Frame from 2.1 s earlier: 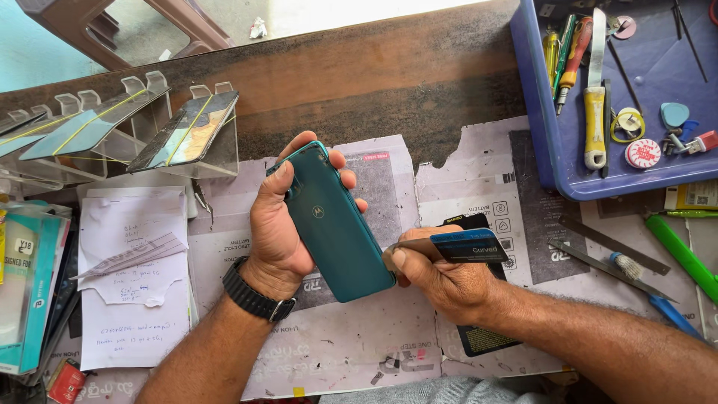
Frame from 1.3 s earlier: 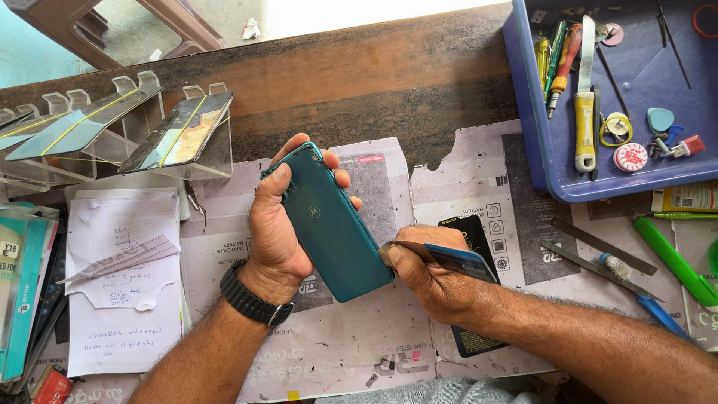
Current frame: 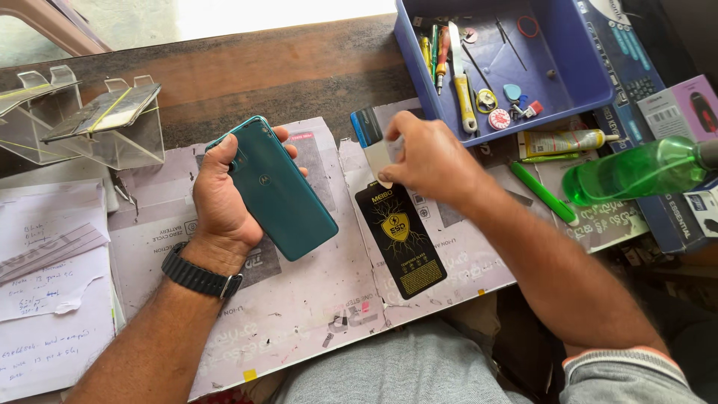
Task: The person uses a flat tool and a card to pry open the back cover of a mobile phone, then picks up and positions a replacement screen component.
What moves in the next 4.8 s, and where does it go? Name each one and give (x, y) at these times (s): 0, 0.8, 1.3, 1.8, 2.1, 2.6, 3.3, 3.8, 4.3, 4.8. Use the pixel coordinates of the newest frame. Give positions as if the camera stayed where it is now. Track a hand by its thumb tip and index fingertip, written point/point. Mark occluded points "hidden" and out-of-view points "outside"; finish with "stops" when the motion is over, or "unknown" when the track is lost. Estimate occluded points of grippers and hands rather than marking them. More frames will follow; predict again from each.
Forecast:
black MEIBO screen protector card: (401, 238) (427, 237) (427, 239) (369, 225) (364, 221) (365, 223) (360, 223) (361, 231) stops
left hand: (230, 135)/(265, 125) (237, 130)/(281, 125) (235, 130)/(280, 126) (204, 138)/(250, 131) (204, 137)/(255, 132) (207, 137)/(256, 132) (208, 138)/(253, 131) (228, 140)/(254, 116) (216, 136)/(255, 120) (217, 137)/(253, 122)
right hand: (380, 172)/(393, 142) (425, 267)/(442, 199) (423, 267)/(444, 216) (375, 229)/(367, 211) (372, 221)/(362, 196) (370, 221)/(366, 203) (363, 216)/(356, 208) (346, 223)/(345, 208) (338, 223)/(337, 221) (342, 220)/(339, 224)

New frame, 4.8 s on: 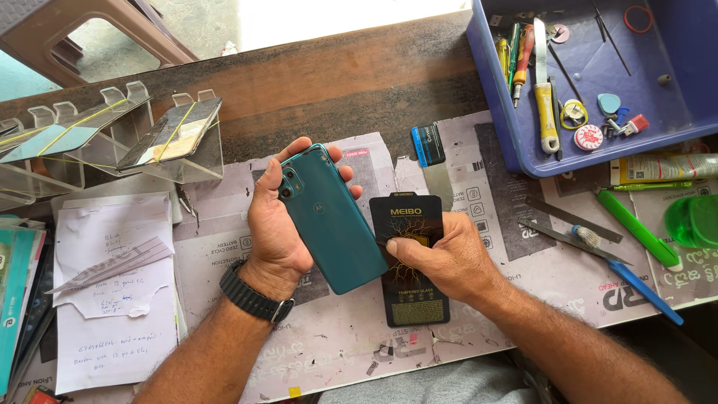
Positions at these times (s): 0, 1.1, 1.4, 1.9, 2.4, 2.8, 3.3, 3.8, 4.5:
teal Motorola phone: (330, 220) (334, 220) (334, 219) (345, 229) (344, 228) stops
black MEIBO screen protector card: (411, 258) (411, 256) (411, 257) (411, 250) (411, 246) (406, 240) (400, 235) (400, 242) (400, 243)
left hand: (272, 159)/(308, 141) (277, 160)/(313, 142) (280, 160)/(314, 143) (296, 167)/(327, 150) (293, 166)/(326, 148) (292, 168)/(321, 150) (289, 170)/(321, 152) (286, 168)/(319, 150) (292, 170)/(322, 151)
right hand: (393, 247)/(390, 249) (398, 238)/(391, 237) (398, 234)/(392, 235) (396, 231)/(390, 230) (396, 225)/(391, 223) (391, 219)/(386, 221) (384, 214)/(372, 205) (382, 220)/(368, 207) (389, 228)/(378, 220)

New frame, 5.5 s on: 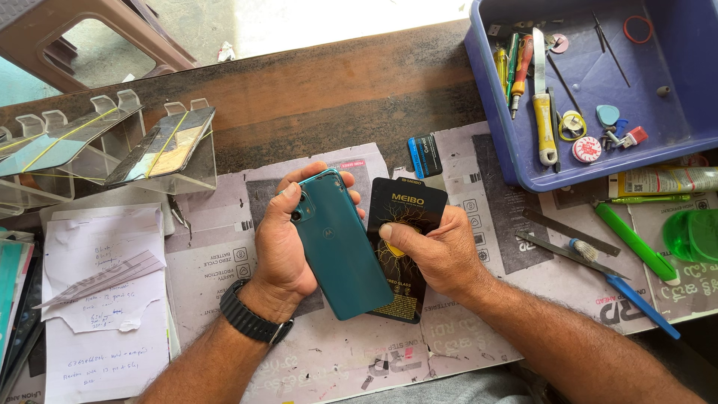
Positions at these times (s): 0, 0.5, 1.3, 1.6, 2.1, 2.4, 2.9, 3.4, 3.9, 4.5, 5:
right hand: (387, 234)/(381, 226) (388, 232)/(384, 223) (388, 229)/(380, 221) (382, 236)/(378, 232) (379, 245)/(371, 241) (383, 238)/(368, 231) (384, 233)/(370, 230) (384, 230)/(373, 229) (389, 222)/(376, 222) (388, 221)/(377, 218) (384, 226)/(369, 229)

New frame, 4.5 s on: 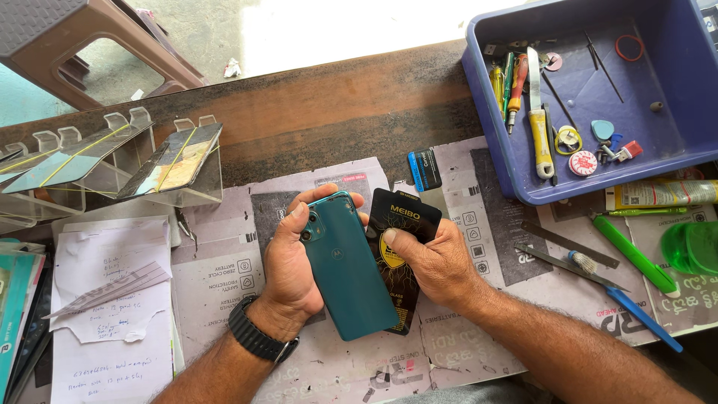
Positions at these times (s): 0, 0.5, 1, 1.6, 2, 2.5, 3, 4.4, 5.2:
left hand: (302, 205)/(333, 190) (298, 204)/(330, 188) (304, 206)/(334, 190) (311, 210)/(338, 194) (313, 212)/(341, 195) (312, 213)/(342, 198) (309, 211)/(344, 192) (314, 216)/(345, 195) (318, 219)/(349, 199)
right hand: (389, 237)/(378, 233) (385, 242)/(371, 244) (386, 243)/(368, 236) (390, 237)/(373, 234) (395, 234)/(378, 232) (393, 232)/(380, 228) (390, 231)/(379, 227) (394, 231)/(384, 229) (391, 231)/(373, 218)

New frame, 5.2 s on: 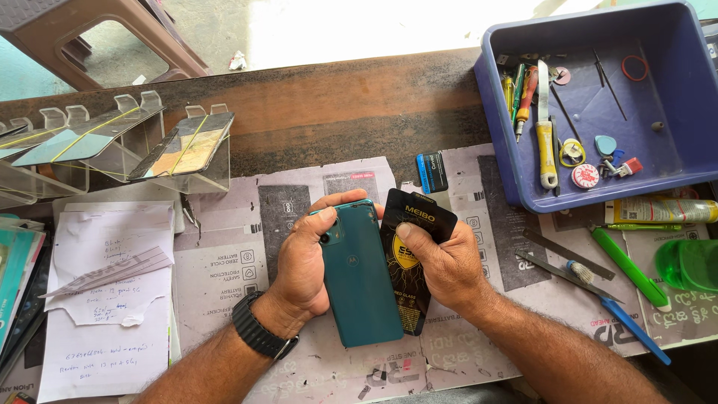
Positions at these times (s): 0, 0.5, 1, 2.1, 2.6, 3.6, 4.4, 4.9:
black MEIBO screen protector card: (412, 259) (414, 256) (415, 252) (419, 253) (422, 253) (420, 246) (418, 251) (419, 254)
left hand: (331, 214)/(361, 196) (333, 217)/(365, 200) (321, 208)/(356, 194) (330, 216)/(366, 203) (332, 219)/(367, 209) (322, 212)/(360, 201) stops
right hand: (402, 229)/(383, 216) (406, 224)/(388, 217) (388, 242)/(384, 233) (401, 237)/(399, 229) (403, 238)/(395, 226) (397, 247)/(396, 224) (391, 248)/(388, 230) (394, 249)/(390, 235)

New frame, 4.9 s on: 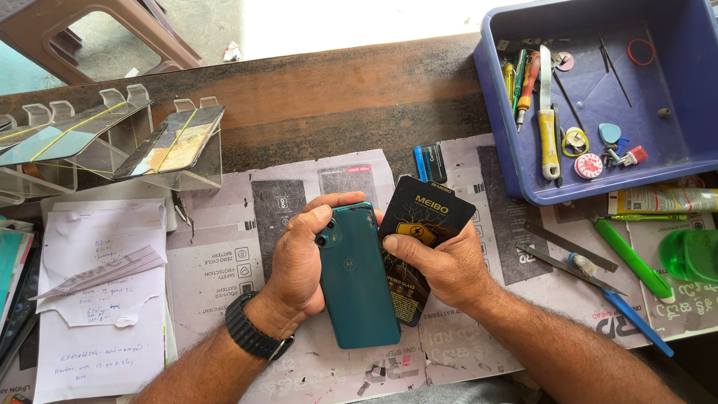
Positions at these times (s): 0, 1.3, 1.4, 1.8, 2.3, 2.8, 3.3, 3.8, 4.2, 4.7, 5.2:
black MEIBO screen protector card: (417, 248) (423, 244) (424, 242) (426, 242) (427, 241) (421, 237) (423, 231) (421, 238) (424, 240) (425, 244) (434, 224)
right hand: (392, 243)/(388, 229) (398, 236)/(396, 227) (401, 233)/(398, 226) (400, 233)/(402, 223) (400, 236)/(398, 227) (397, 231)/(394, 216) (394, 237)/(397, 215) (394, 237)/(393, 221) (396, 239)/(395, 222) (395, 238)/(395, 227) (410, 221)/(414, 214)

